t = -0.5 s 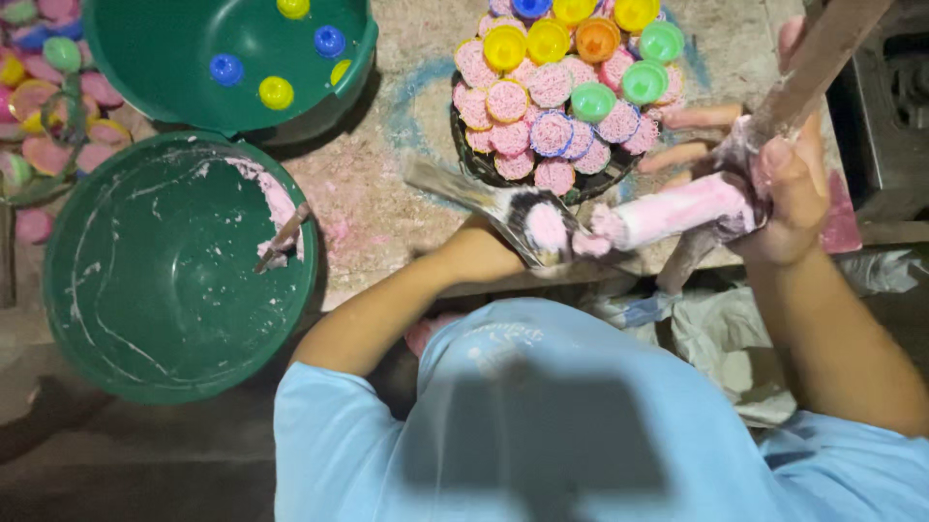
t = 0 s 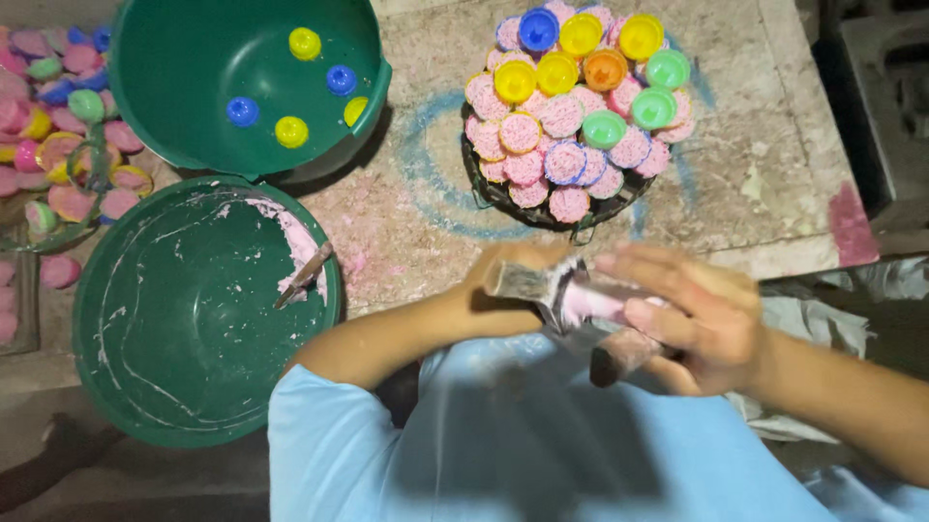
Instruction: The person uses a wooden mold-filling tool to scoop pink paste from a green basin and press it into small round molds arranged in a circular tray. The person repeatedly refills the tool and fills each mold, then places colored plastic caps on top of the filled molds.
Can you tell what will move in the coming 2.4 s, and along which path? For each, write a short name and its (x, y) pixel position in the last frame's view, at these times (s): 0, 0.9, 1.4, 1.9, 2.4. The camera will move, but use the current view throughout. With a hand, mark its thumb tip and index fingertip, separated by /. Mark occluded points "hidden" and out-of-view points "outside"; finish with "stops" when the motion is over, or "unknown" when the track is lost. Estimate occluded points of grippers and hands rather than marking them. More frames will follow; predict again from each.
hinged paste press with brass cylinder: (592, 304) (796, 176) (863, 190) (863, 213) (843, 186)
left hand: (583, 305)/(594, 273) (485, 211)/(450, 189) (478, 170)/(458, 142) (468, 89)/(478, 69) (547, 117)/(553, 108)
right hand: (626, 335)/(635, 288) (793, 289)/(743, 203) (820, 271)/(791, 213) (816, 290)/(794, 241) (797, 267)/(779, 216)

